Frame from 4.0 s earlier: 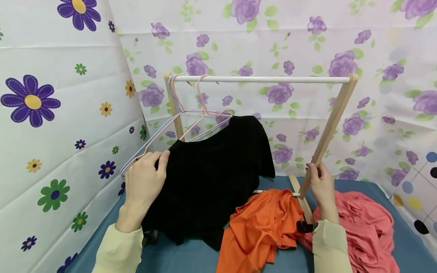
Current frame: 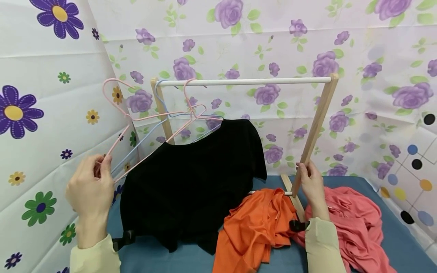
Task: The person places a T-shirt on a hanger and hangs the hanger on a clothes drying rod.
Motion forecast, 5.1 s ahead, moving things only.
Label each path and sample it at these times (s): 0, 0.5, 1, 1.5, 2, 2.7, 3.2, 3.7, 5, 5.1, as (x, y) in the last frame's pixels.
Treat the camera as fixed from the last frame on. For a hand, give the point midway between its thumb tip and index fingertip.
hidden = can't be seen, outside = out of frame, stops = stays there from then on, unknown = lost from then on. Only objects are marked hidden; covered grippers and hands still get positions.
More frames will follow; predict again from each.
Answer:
pink wire hanger: (131, 121) (99, 141) (65, 148) (91, 142) (119, 139) (141, 141) (160, 144) (169, 145) (219, 157) (221, 157)
left hand: (107, 158) (90, 177) (68, 183) (85, 177) (103, 173) (118, 173) (129, 172) (140, 172) (183, 177) (185, 177)
right hand: (294, 161) (294, 162) (294, 161) (294, 163) (302, 169) (275, 185) (277, 189) (284, 177) (297, 166) (298, 166)

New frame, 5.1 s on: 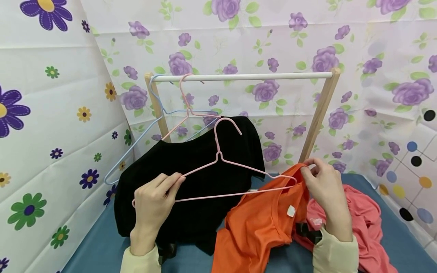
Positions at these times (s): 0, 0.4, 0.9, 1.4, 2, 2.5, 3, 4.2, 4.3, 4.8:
pink wire hanger: (219, 155) (224, 154) (231, 158) (221, 153) (214, 153) (219, 155) (223, 158) (219, 149) (223, 150) (229, 150)
left hand: (182, 177) (187, 176) (192, 178) (186, 176) (180, 174) (182, 177) (185, 176) (187, 172) (190, 172) (198, 169)
right hand: (297, 165) (299, 165) (290, 162) (289, 167) (290, 178) (288, 181) (283, 170) (283, 175) (285, 176) (288, 179)

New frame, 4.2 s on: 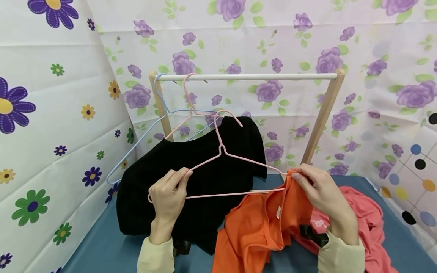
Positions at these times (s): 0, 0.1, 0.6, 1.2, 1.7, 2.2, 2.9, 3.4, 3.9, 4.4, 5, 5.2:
pink wire hanger: (222, 149) (226, 150) (232, 150) (236, 152) (238, 152) (241, 151) (246, 152) (252, 155) (258, 156) (262, 159) (270, 164) (275, 167)
left hand: (190, 171) (193, 171) (200, 169) (203, 171) (206, 171) (209, 171) (214, 173) (220, 174) (224, 175) (226, 176) (232, 179) (235, 181)
right hand: (286, 175) (288, 177) (291, 180) (288, 182) (287, 179) (286, 175) (283, 173) (281, 174) (277, 171) (272, 172) (268, 174) (269, 176)

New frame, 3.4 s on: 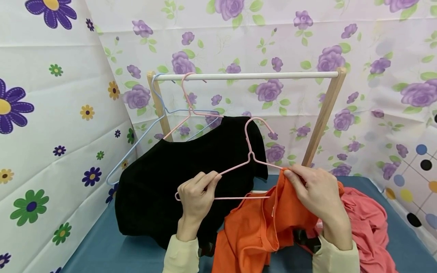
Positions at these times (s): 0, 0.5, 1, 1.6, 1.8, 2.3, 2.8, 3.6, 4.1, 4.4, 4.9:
pink wire hanger: (251, 155) (257, 157) (261, 159) (269, 165) (274, 168) (281, 166) (298, 162) (317, 160) (314, 162) (316, 163) (322, 164)
orange T-shirt: (264, 221) (262, 221) (262, 221) (264, 220) (265, 220) (267, 219) (277, 216) (271, 209) stops
left hand: (218, 175) (222, 176) (225, 177) (230, 179) (234, 181) (236, 179) (265, 230) (224, 207) (212, 203) (219, 200) (218, 182)
right hand: (281, 175) (277, 172) (271, 173) (267, 174) (269, 177) (274, 175) (287, 170) (304, 165) (303, 170) (304, 172) (307, 171)

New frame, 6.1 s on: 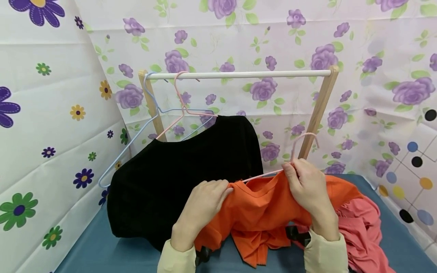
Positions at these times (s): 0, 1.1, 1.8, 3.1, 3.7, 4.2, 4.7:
pink wire hanger: (292, 162) (264, 167) (252, 163) (247, 149) (244, 149) (237, 148) (234, 149)
orange T-shirt: (261, 209) (253, 211) (254, 210) (250, 201) (248, 201) (244, 199) (240, 199)
left hand: (227, 190) (228, 188) (219, 183) (200, 179) (195, 179) (189, 178) (187, 178)
right hand: (283, 170) (259, 177) (273, 171) (293, 167) (298, 168) (298, 162) (301, 154)

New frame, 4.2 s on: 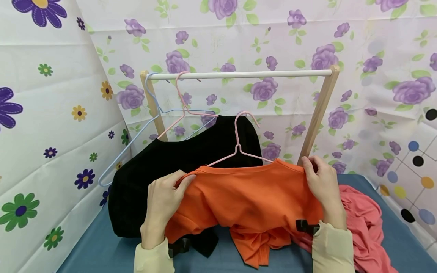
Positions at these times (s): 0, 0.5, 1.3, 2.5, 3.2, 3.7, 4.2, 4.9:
pink wire hanger: (238, 148) (235, 149) (231, 147) (207, 103) (215, 104) (217, 109) stops
orange T-shirt: (246, 199) (242, 199) (239, 198) (224, 169) (227, 172) (227, 174) (226, 175) (219, 177)
left hand: (191, 178) (188, 178) (185, 177) (166, 143) (175, 139) (178, 145) (176, 147) (147, 148)

